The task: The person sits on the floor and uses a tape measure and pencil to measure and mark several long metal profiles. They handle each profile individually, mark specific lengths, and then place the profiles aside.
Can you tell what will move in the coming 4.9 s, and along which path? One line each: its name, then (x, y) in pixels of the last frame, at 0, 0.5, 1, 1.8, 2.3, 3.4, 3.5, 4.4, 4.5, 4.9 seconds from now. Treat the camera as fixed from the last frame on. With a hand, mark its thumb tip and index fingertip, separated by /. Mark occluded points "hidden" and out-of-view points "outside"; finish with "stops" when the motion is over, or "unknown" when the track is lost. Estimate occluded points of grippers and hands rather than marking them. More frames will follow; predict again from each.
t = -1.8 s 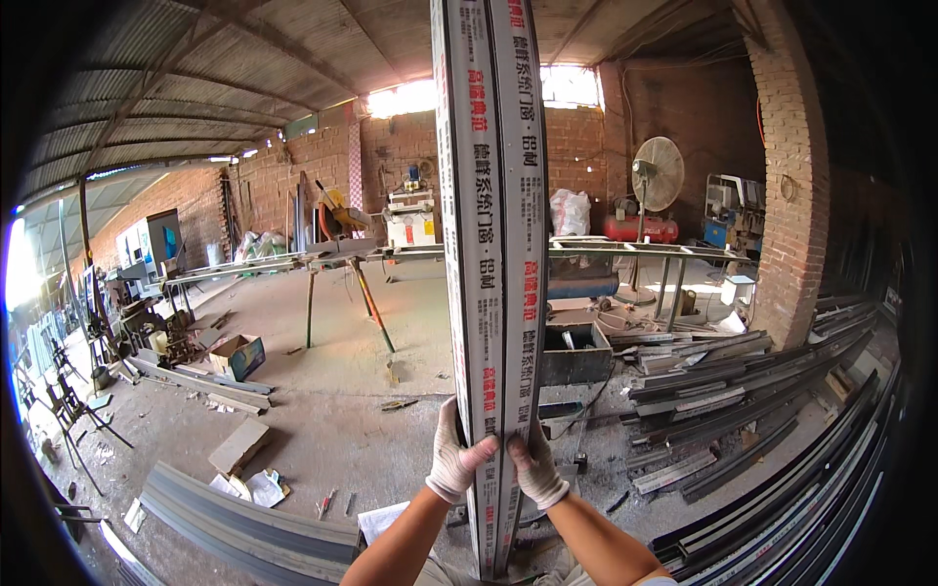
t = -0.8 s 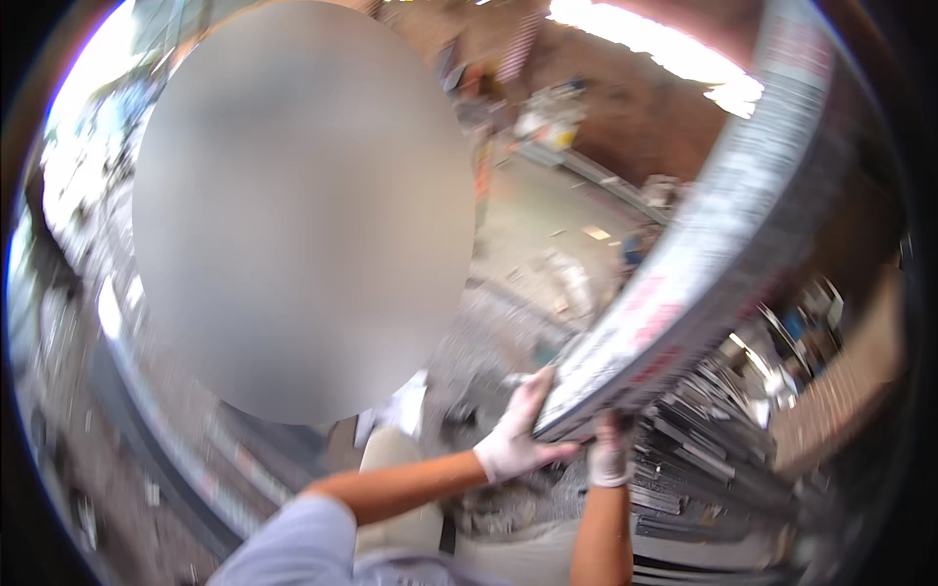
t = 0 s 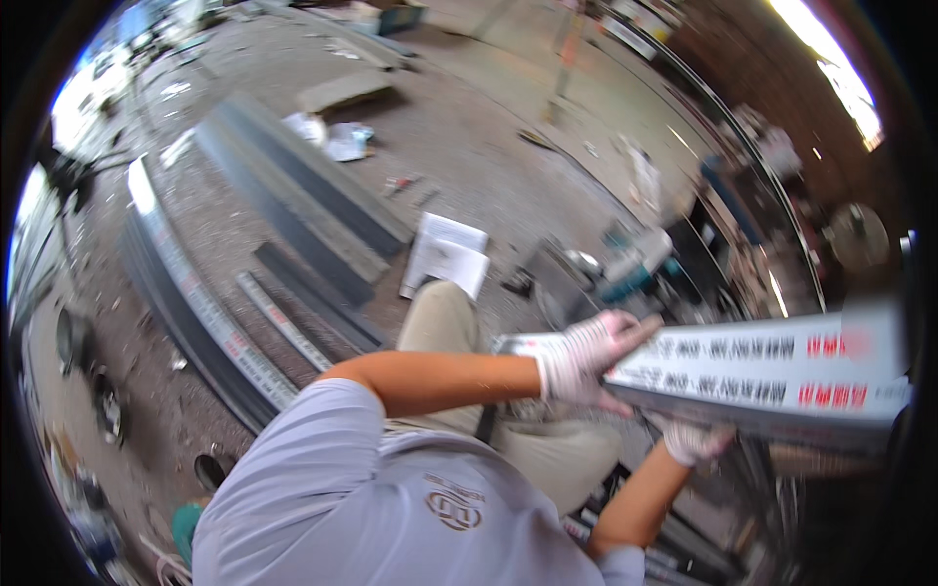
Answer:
long metal profile with printed white film: (747, 413) (767, 415) (742, 406) (661, 394) (555, 419) (492, 428) (488, 434) (381, 394) (321, 357) (357, 372)
long metal profile with printed white film: (747, 363) (788, 343) (760, 359) (701, 340) (562, 400) (496, 412) (492, 416) (395, 372) (317, 340) (366, 355)
left hand: (618, 417)/(659, 317) (665, 420)/(721, 297) (664, 420)/(763, 311) (627, 402)/(698, 339) (403, 393)/(430, 345) (472, 444)/(477, 396) (478, 451)/(481, 403) (375, 411)/(388, 359) (371, 407)/(386, 355) (341, 388)/(358, 342)
right hand: (725, 426)/(739, 371) (788, 441)/(800, 378) (816, 432)/(825, 393) (791, 461)/(802, 425) (688, 442)/(677, 424) (588, 478)/(610, 432) (590, 482)/(608, 433) (556, 449)/(574, 396) (559, 444)/(577, 392) (540, 462)/(567, 415)

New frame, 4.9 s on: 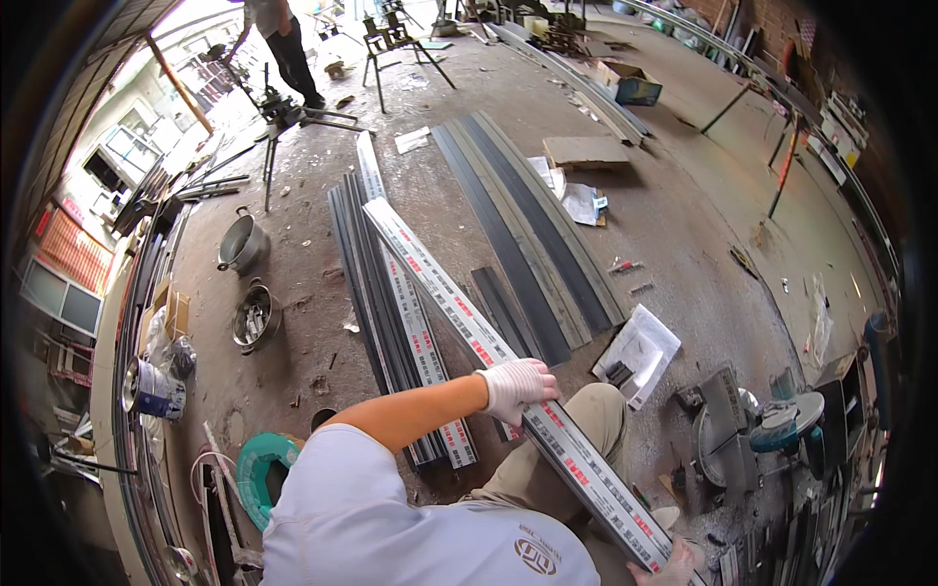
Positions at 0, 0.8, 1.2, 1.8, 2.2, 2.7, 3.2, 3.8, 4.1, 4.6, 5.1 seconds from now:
long metal profile with printed white film: (536, 422) (533, 431) (556, 447) (577, 454) (590, 447) (596, 432) (591, 449) (601, 442) (600, 437) (596, 442) (609, 454)
long metal profile with printed white film: (553, 412) (547, 422) (577, 442) (624, 455) (640, 452) (652, 440) (652, 453) (654, 446) (649, 442) (639, 447) (636, 447)
black tape measure with green blade: hidden hidden hidden hidden hidden hidden hidden hidden hidden (670, 524) (655, 552)
left hand: (517, 429)/(553, 398) (488, 417)/(514, 381) (531, 453)/(555, 410) (488, 420)/(499, 388) (540, 451)/(576, 401) (555, 445)/(594, 393) (561, 454)/(594, 400) (559, 451)/(592, 398) (551, 452)/(581, 399) (566, 456)/(598, 406) (597, 473)/(623, 416)
right hand: (631, 567)/(678, 537) (636, 527)/(677, 487) (634, 517)/(674, 478) (651, 482)/(686, 456) (752, 532)/(771, 537) (640, 495)/(640, 492) (635, 475)/(637, 473) (648, 455)/(655, 450) (647, 473)/(661, 471) (666, 529)/(679, 532) (657, 561)/(676, 559)

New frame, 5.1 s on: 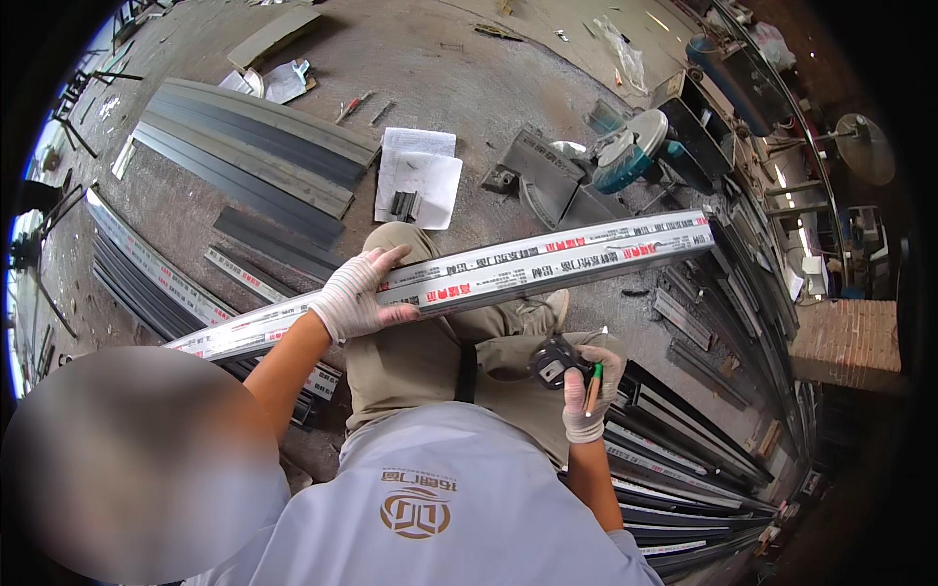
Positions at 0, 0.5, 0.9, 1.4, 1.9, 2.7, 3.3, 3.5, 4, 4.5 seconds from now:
long metal profile with printed white film: (432, 290) (363, 311) (348, 311) (348, 311) (348, 311) (456, 291) (473, 282) (470, 306) (506, 314) (513, 322)
long metal profile with printed white film: (428, 272) (339, 297) (498, 280) stops
black tape measure with green blade: (555, 362) (453, 339) (424, 337) (445, 356) (355, 352) (338, 317) (338, 324) (348, 327) (382, 341) (375, 358)
green and copper marking pencil: (594, 388) (494, 355) (499, 361) (483, 379) (708, 302) (691, 284) (712, 251) (719, 266) (720, 285) (733, 293)
left hand: (416, 325)/(404, 247) (444, 392)/(454, 289) (439, 359)/(453, 310) (460, 397)/(469, 327) (380, 344)/(380, 343) (356, 309)/(360, 321) (365, 286)/(365, 303) (383, 287)/(380, 308) (429, 303)/(417, 332) (423, 319)/(409, 346)
right hand: (565, 371)/(589, 354) (453, 355)/(474, 328) (451, 373)/(476, 352) (453, 391)/(458, 364) (704, 305)/(696, 283) (670, 262)/(686, 261) (698, 231)/(710, 235) (709, 245)/(717, 245) (710, 263)/(720, 266) (722, 270)/(731, 274)

